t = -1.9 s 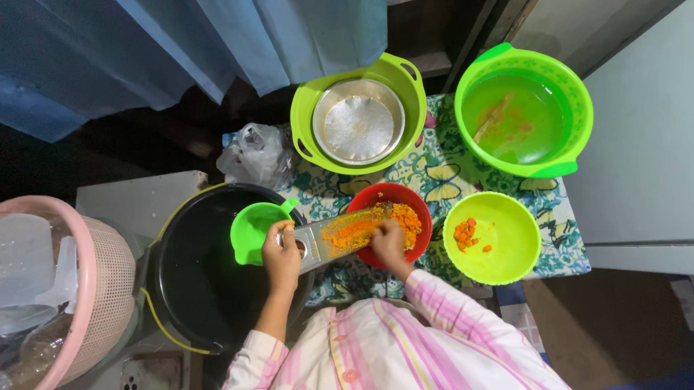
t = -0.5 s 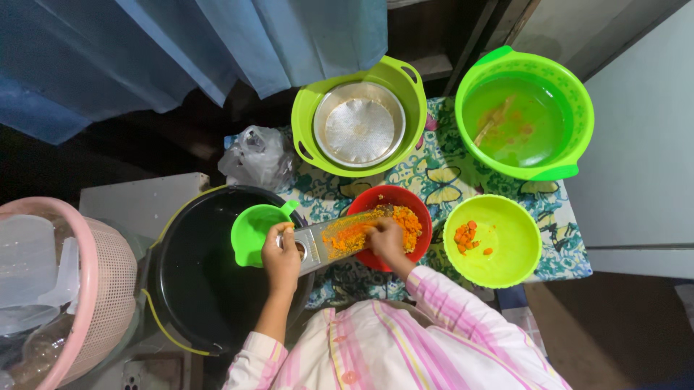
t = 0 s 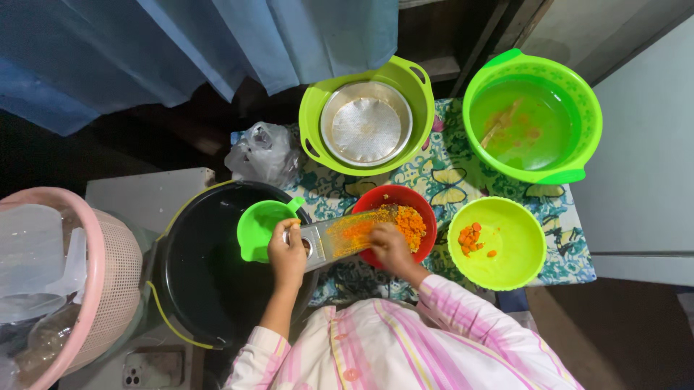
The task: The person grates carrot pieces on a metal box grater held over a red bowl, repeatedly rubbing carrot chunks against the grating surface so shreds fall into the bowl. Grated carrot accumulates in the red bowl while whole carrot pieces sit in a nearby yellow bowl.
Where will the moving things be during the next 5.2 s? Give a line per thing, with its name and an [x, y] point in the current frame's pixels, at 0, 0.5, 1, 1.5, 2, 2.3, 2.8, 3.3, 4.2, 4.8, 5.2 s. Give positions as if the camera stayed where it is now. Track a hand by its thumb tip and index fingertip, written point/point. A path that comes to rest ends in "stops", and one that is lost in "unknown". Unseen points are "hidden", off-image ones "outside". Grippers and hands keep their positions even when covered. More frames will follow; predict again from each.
small carrot piece: hidden [381, 232] [385, 226] [368, 235] [357, 238] [350, 240] hidden hidden hidden [363, 237] [355, 240]
right hand: [374, 244]/[371, 236] [382, 229]/[376, 217] [386, 220]/[383, 210] [375, 244]/[369, 233] [371, 239]/[367, 230] [365, 243]/[360, 237] [367, 246]/[366, 236] [373, 231]/[372, 230] [369, 233]/[370, 231] [368, 235]/[367, 234] [363, 238]/[364, 235]

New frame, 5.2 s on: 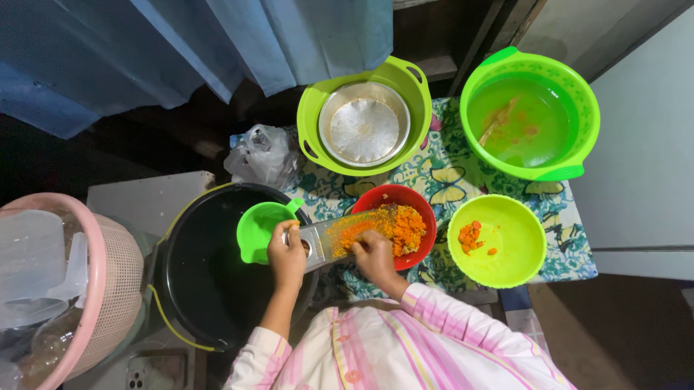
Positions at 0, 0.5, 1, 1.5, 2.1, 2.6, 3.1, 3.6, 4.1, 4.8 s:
right hand: [363, 238]/[364, 236] [370, 234]/[370, 232] [375, 231]/[374, 231] [375, 230]/[372, 230] [364, 234]/[361, 232] [363, 235]/[362, 232] [362, 238]/[363, 236] [366, 235]/[366, 232] [373, 230]/[371, 229] [358, 239]/[356, 237]

